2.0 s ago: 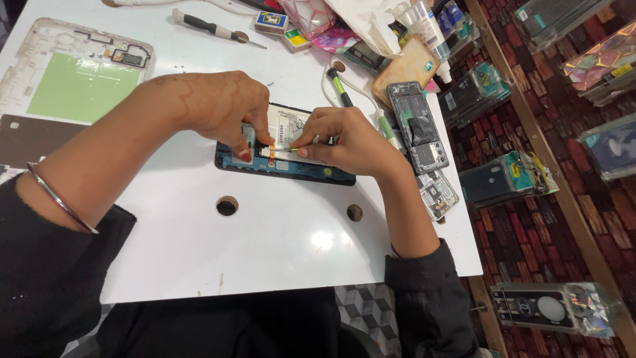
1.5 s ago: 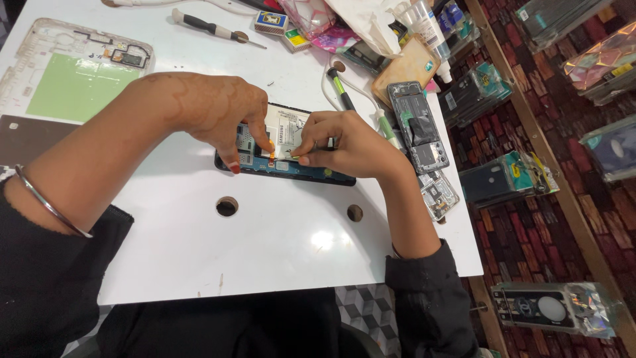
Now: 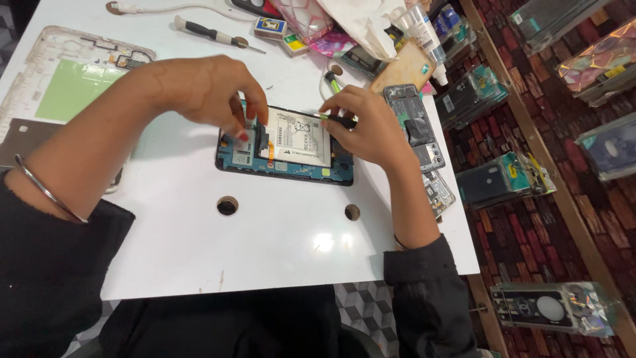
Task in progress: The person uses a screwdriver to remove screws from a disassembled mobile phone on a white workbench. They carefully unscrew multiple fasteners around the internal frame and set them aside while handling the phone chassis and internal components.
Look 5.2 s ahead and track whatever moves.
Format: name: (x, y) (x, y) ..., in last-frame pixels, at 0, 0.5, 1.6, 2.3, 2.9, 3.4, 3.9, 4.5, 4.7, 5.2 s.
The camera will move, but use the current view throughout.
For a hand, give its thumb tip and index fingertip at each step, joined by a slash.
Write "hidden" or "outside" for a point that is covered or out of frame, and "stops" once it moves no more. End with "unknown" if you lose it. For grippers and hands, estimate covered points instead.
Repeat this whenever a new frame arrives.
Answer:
green and black precision screwdriver: (336, 119) (290, 126) (291, 127) (291, 126) (290, 127) (290, 126) (275, 128) (276, 144) stops
left hand: (239, 139)/(261, 122) (193, 140)/(196, 126) (226, 140)/(214, 125) (228, 143)/(213, 125) (227, 145)/(218, 124) (227, 140)/(218, 118) (227, 145)/(214, 118) (158, 58)/(169, 66) (152, 54)/(162, 63) (154, 82)/(151, 79)
right hand: (323, 123)/(322, 110) (265, 155)/(269, 131) (266, 162)/(269, 134) (267, 161)/(269, 135) (268, 162)/(270, 134) (268, 162)/(270, 133) (250, 166)/(259, 136) (253, 183)/(249, 144) stops

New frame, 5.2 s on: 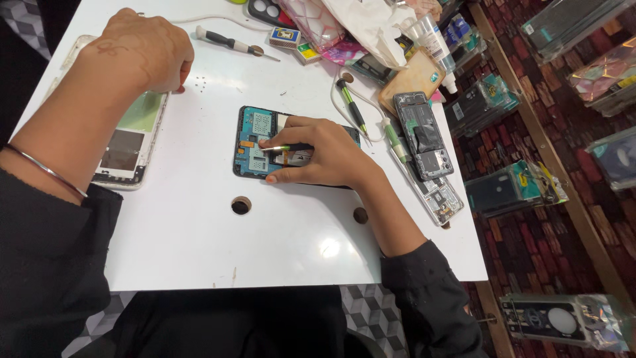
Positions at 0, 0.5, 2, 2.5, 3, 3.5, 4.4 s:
green and black precision screwdriver: (291, 147) (290, 147) (290, 147) (289, 147) (288, 147) (290, 146) (315, 123)
left hand: (174, 86)/(171, 83) (156, 71)/(155, 77) (174, 89)/(169, 85) (175, 85)/(169, 80) (168, 83)/(168, 85) (182, 113)/(183, 106) (281, 101)/(285, 99)
right hand: (270, 186)/(264, 147) (269, 186)/(263, 147) (268, 186)/(261, 148) (267, 185)/(260, 148) (267, 185)/(260, 146) (267, 185)/(261, 146) (303, 118)/(292, 88)

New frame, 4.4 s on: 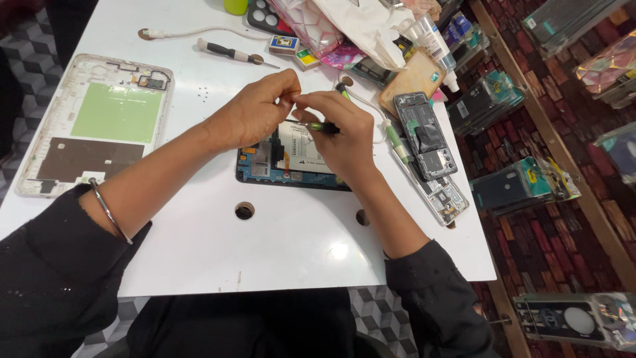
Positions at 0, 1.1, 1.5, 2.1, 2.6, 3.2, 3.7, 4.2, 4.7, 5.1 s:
green and black precision screwdriver: (321, 127) (330, 120) (325, 113) (321, 115) (321, 115) (317, 122) (314, 119) (311, 122) (301, 132) (304, 126)
left hand: (287, 107)/(291, 105) (297, 122)/(296, 121) (276, 101)/(269, 94) (253, 113)/(259, 103) (255, 119)/(262, 106) (260, 119)/(265, 106) stops
right hand: (309, 122)/(297, 94) (304, 116)/(305, 111) (308, 106)/(311, 103) (299, 105)/(306, 107) (299, 107)/(305, 109) (297, 116)/(301, 112) (292, 116)/(300, 114) (290, 125)/(294, 117) (281, 134)/(280, 124) (283, 130)/(278, 126)

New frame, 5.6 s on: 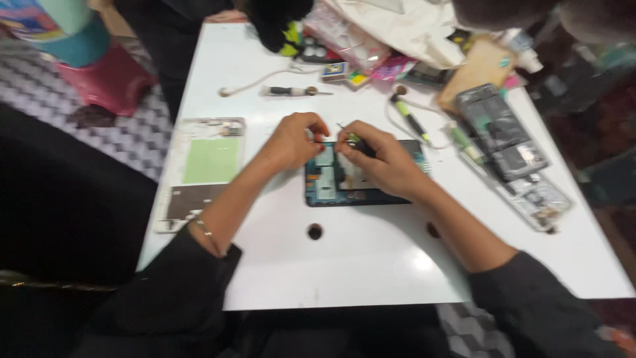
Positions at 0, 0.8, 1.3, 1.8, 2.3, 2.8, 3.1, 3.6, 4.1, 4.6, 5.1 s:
green and black precision screwdriver: (359, 143) (356, 147) (358, 146) (354, 150) (353, 153) (322, 179) (320, 181) (320, 182) (302, 187) (298, 182) (313, 173)
left hand: (322, 149)/(325, 136) (319, 150)/(322, 138) (321, 152)/(323, 140) (321, 151)/(324, 140) (322, 153)/(322, 140) (323, 159)/(318, 142) (320, 159)/(317, 142) (317, 155)/(319, 143) (296, 184)/(324, 146) stops
right hand: (338, 151)/(340, 147) (341, 158)/(335, 151) (341, 155)/(340, 150) (337, 158)/(335, 152) (333, 163)/(333, 150) (311, 189)/(307, 169) (309, 195)/(309, 178) (306, 192)/(305, 178) (308, 195)/(296, 183) (298, 190)/(297, 175) (301, 183)/(307, 165)

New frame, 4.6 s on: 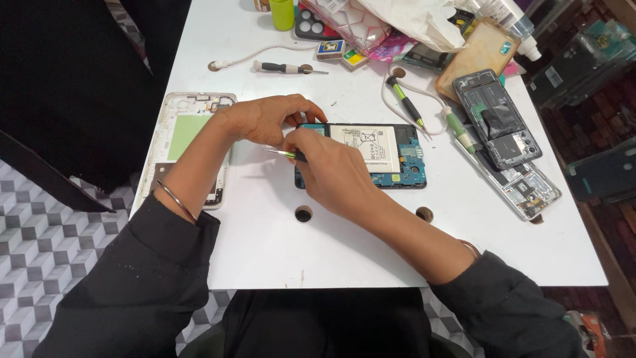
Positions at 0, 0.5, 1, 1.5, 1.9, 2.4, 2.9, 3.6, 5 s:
green and black precision screwdriver: (295, 155) (311, 147) (311, 145) (311, 143) (313, 144) (312, 154) (314, 155) (313, 155) (305, 161)
right hand: (295, 164)/(294, 148) (298, 156)/(305, 138) (298, 153)/(307, 138) (304, 150)/(308, 136) (305, 151)/(308, 133) (299, 165)/(303, 141) (313, 167)/(305, 145) (307, 165)/(302, 143) (301, 171)/(297, 146)

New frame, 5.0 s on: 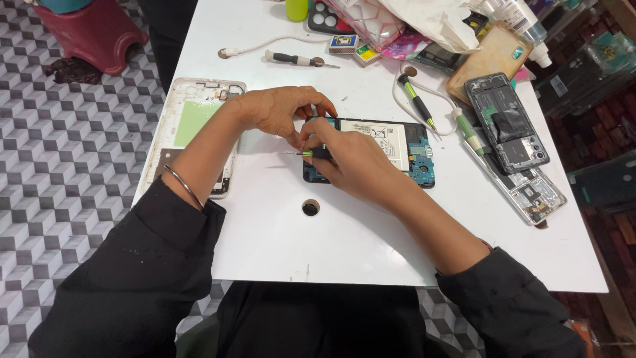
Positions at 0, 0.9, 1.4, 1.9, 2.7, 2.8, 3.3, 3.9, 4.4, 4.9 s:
green and black precision screwdriver: (315, 154) (333, 112) (367, 65) (345, 111) (335, 118) (335, 118) (320, 127) (321, 130) (316, 130) (316, 135)
right hand: (310, 164)/(309, 139) (322, 124)/(329, 86) (359, 102)/(347, 87) (323, 128)/(369, 64) (319, 137)/(356, 70) (318, 138)/(353, 71) (308, 147)/(323, 88) (314, 144)/(323, 107) (314, 141)/(328, 105) (310, 150)/(331, 123)

